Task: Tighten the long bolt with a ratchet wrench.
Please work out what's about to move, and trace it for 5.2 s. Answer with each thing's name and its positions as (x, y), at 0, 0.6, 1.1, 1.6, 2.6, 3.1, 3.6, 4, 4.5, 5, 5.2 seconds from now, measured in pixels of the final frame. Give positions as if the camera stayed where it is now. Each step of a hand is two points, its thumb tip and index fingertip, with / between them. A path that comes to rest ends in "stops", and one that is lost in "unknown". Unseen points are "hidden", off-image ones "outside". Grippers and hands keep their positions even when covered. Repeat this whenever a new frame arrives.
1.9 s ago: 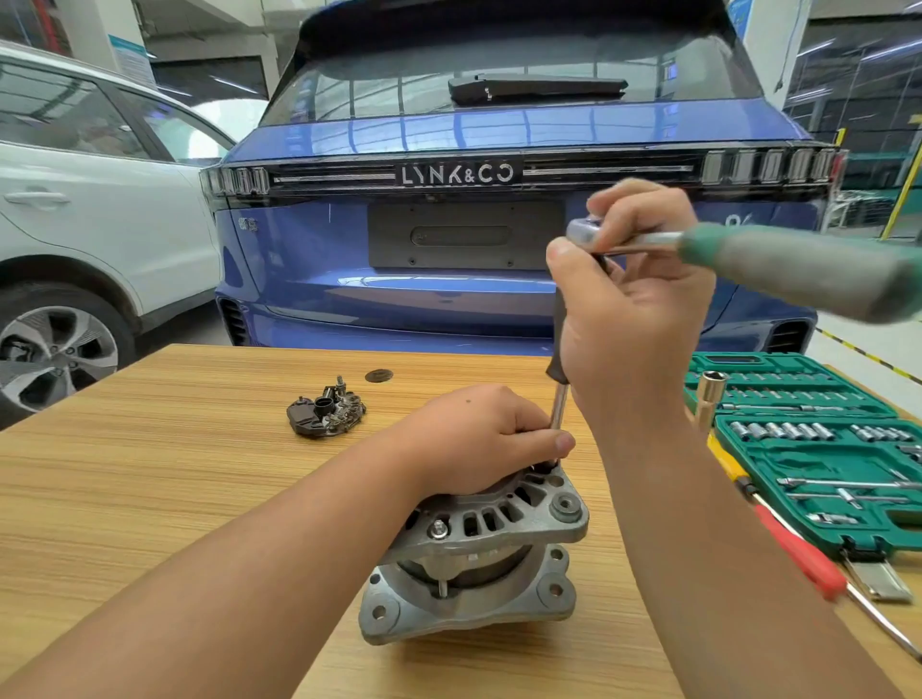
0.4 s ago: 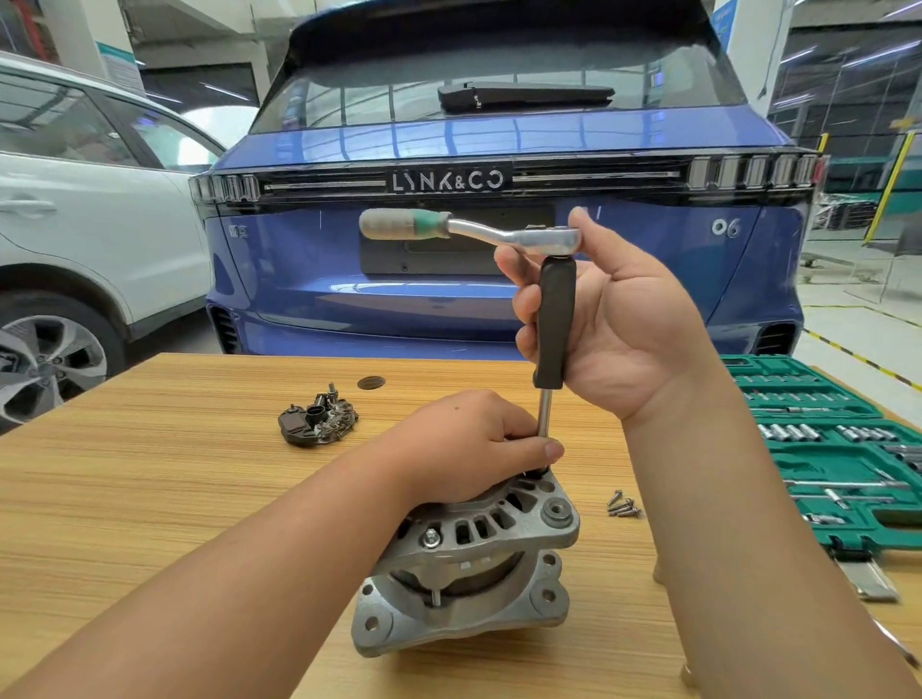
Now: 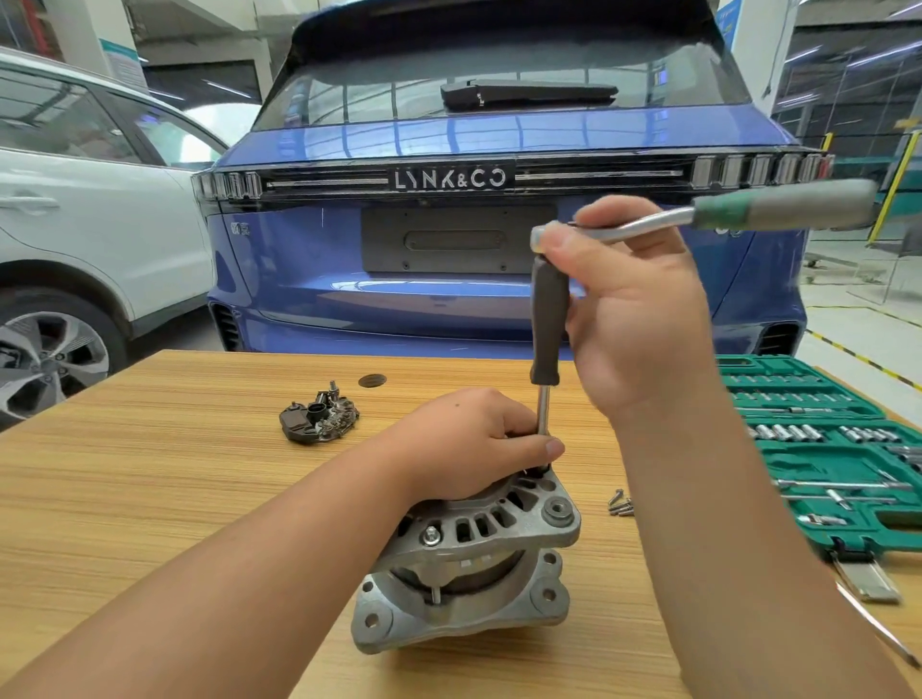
green-handled ratchet wrench with black extension: (576, 236) (543, 248) (558, 239) (562, 245) (557, 237) (572, 239) (551, 244) (540, 261) (549, 244) (559, 239) (557, 240)
left hand: (558, 442)/(514, 467) (559, 441)/(515, 466) (561, 445)/(507, 472) (561, 447)/(519, 471) (558, 441)/(505, 466) (559, 444)/(505, 468) (560, 445)/(516, 471) (557, 441)/(529, 464) (545, 453)/(529, 472) (548, 436)/(521, 457) (547, 433)/(534, 441)
right hand: (539, 237)/(580, 217) (559, 218)/(534, 196) (529, 230)/(558, 218) (578, 226)/(544, 221) (534, 219)/(558, 207) (537, 221)/(562, 214) (570, 229)/(548, 218) (522, 267)/(505, 217) (527, 228)/(546, 198) (528, 232)/(549, 217) (534, 229)/(540, 221)

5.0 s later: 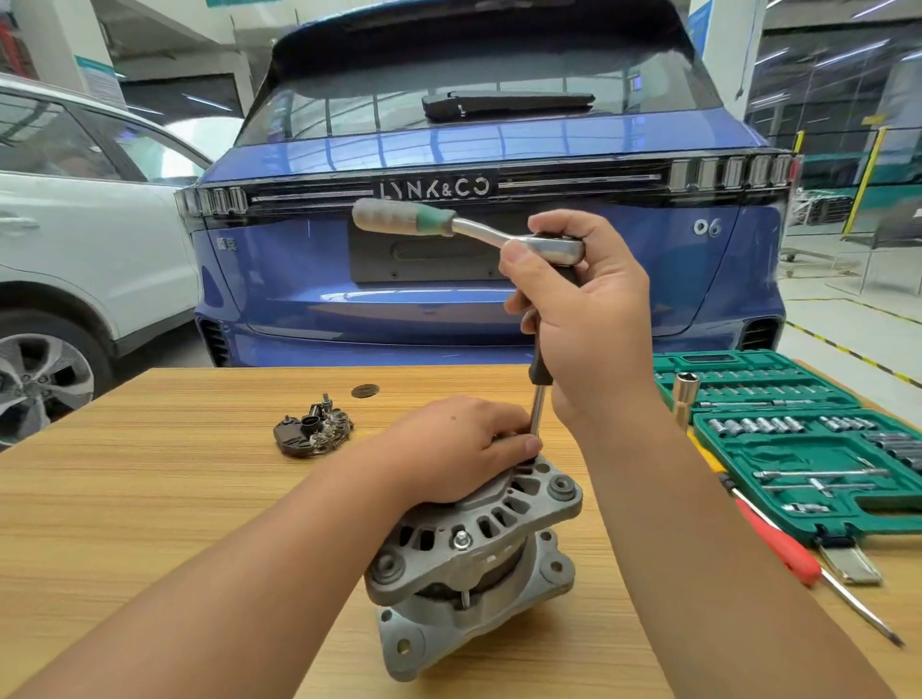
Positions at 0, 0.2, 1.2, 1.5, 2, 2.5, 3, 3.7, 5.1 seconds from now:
green-handled ratchet wrench with black extension: (540, 251) (539, 251) (520, 256) (527, 255) (546, 262) (549, 251) (577, 264) (586, 255) (568, 203)
left hand: (539, 439)/(513, 461) (538, 436)/(526, 445) (541, 437)/(530, 454) (544, 442)/(528, 462) (548, 452)/(533, 474) (545, 448)/(526, 477) (546, 441)/(516, 472) (511, 411)/(519, 442) (501, 422)/(522, 432)
right hand: (511, 245)/(530, 230) (516, 242)/(522, 234) (534, 245)/(488, 257) (539, 247)/(496, 247) (575, 257)/(522, 251) (517, 281)/(585, 245) (533, 224)/(522, 198) (545, 211)/(534, 235) (568, 151)/(537, 205)

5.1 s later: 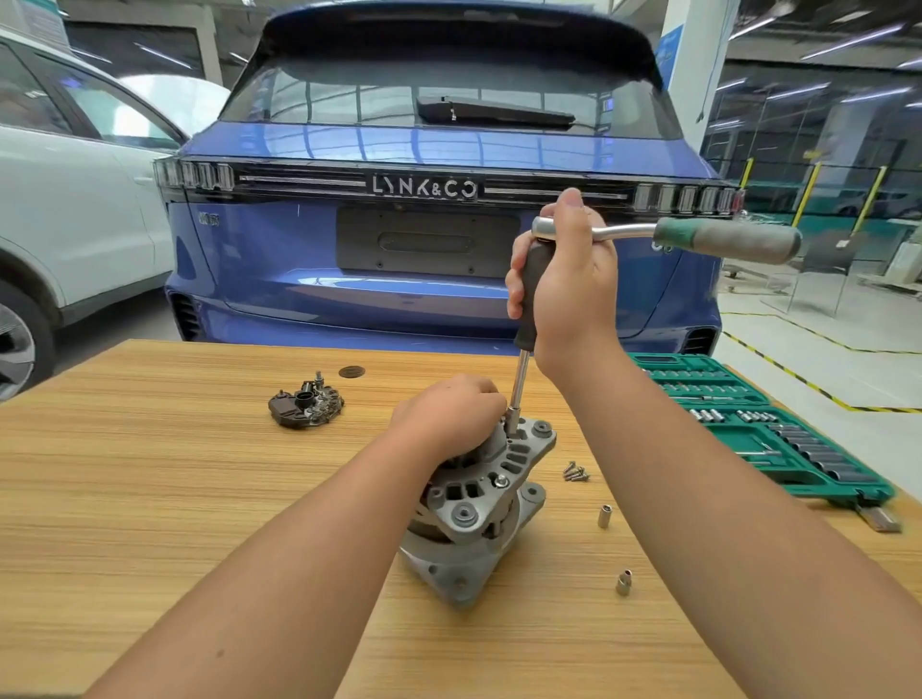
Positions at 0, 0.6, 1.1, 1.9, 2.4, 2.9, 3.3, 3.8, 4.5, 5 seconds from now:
green-handled ratchet wrench with black extension: (562, 232) (569, 248) (566, 261) (570, 267) (512, 264) (573, 260) (562, 262) (524, 261) (545, 259) (553, 265)
left hand: (490, 398)/(505, 408) (484, 402)/(483, 403) (490, 394)/(483, 400) (512, 415)/(539, 407) (539, 422)/(534, 443) (549, 409)/(533, 434) (546, 411)/(532, 437) (539, 411)/(528, 435) (540, 419)/(516, 438) (537, 414)/(514, 436)
right hand: (565, 195)/(539, 231) (575, 238)/(555, 247) (563, 243)/(547, 261) (557, 239)/(529, 234) (464, 246)/(492, 282) (558, 233)/(540, 233) (549, 270)/(534, 241) (532, 247)/(519, 227) (552, 253)/(555, 243) (563, 245)/(522, 225)

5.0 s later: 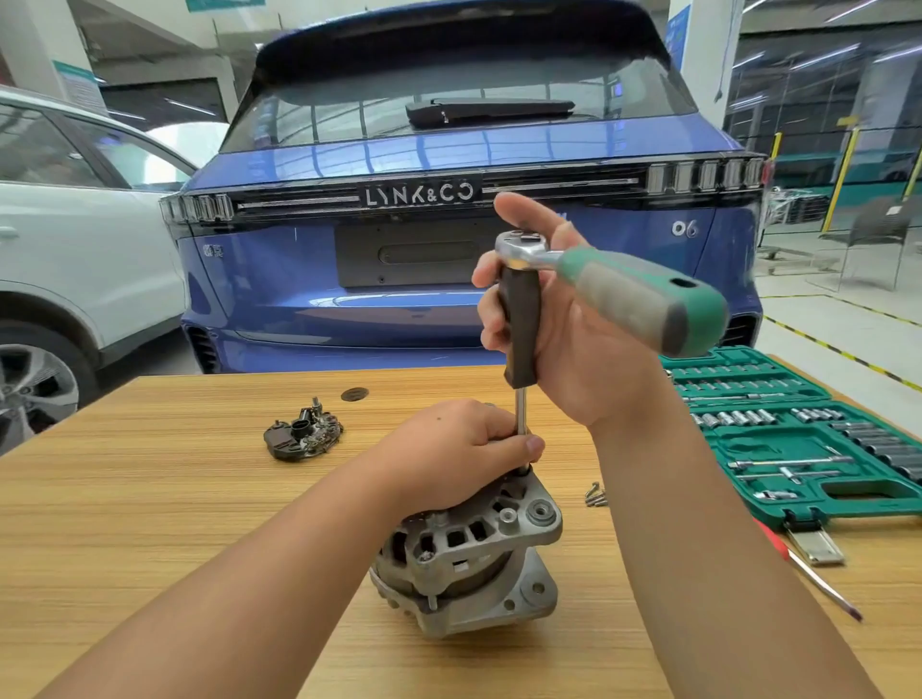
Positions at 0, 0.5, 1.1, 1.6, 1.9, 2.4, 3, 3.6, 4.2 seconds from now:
green-handled ratchet wrench with black extension: (530, 255) (548, 262) (491, 258) (561, 247) (529, 249) (538, 255) (534, 258) (535, 256) (539, 270)
right hand: (539, 230)/(487, 211) (541, 226)/(532, 245) (511, 276)/(473, 217) (517, 238)/(537, 241) (502, 258)/(520, 235) (556, 240)/(496, 219) (540, 228)/(525, 242) (549, 244)/(485, 219) (513, 247)/(505, 255)

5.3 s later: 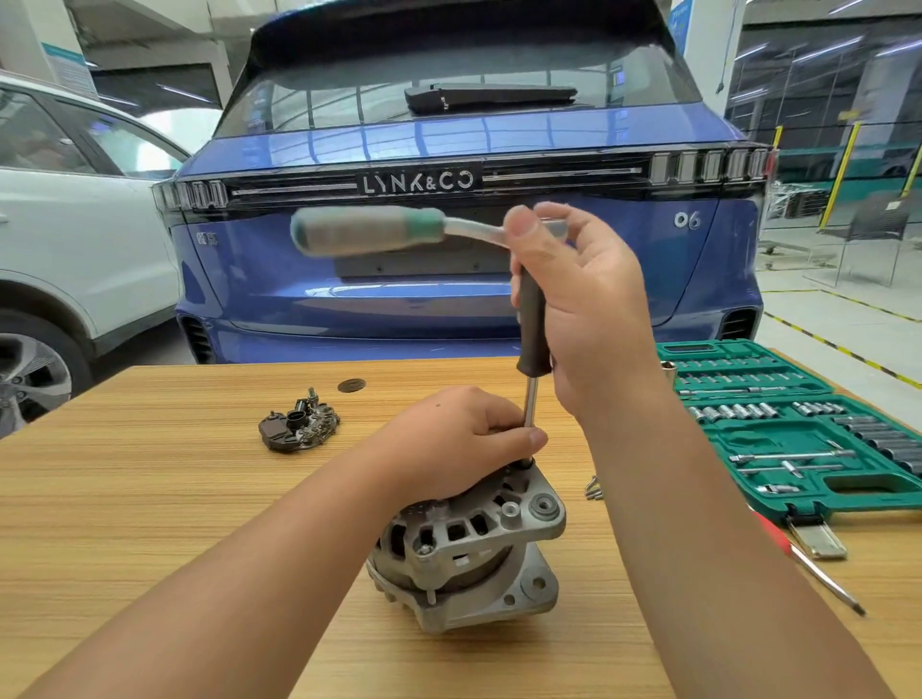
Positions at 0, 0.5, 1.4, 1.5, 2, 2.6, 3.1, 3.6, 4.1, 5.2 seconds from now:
green-handled ratchet wrench with black extension: (519, 236) (529, 239) (562, 236) (543, 241) (528, 239) (508, 245) (536, 243) (506, 255) (522, 246) (539, 250)
right hand: (517, 216)/(525, 215) (477, 270)/(485, 214) (518, 226)/(550, 210) (549, 204)/(535, 225) (511, 231)/(520, 213) (518, 218)/(506, 212) (492, 278)/(498, 217) (521, 233)/(482, 216) (516, 267)/(495, 253) (514, 220)/(510, 247)

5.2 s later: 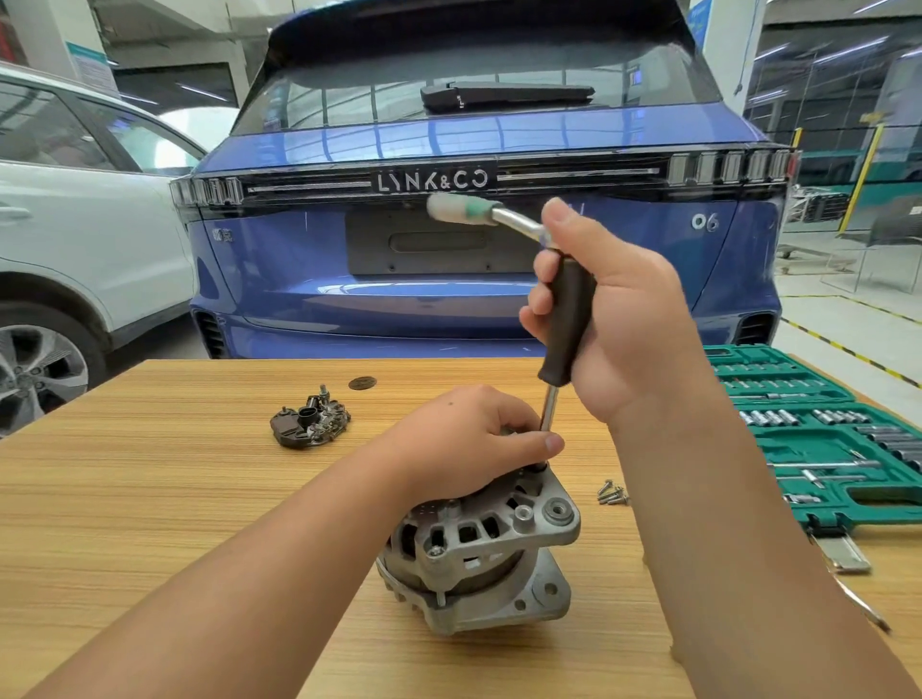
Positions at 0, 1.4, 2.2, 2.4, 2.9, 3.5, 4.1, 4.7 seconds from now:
green-handled ratchet wrench with black extension: (562, 248) (584, 244) (519, 246) (575, 242) (550, 251) (545, 252) (557, 246) (554, 246)
left hand: (559, 435)/(528, 463) (557, 437)/(537, 458) (556, 435)/(534, 458) (561, 441)/(544, 459) (559, 444)/(544, 454) (564, 445)/(541, 460) (555, 441)/(530, 465) (554, 439)/(531, 462)
right hand: (537, 218)/(532, 245) (586, 202)/(558, 225) (500, 254)/(512, 209) (525, 239)/(542, 235) (558, 227)/(525, 234) (563, 232)/(560, 223) (598, 209)/(523, 210) (534, 225)/(519, 216)

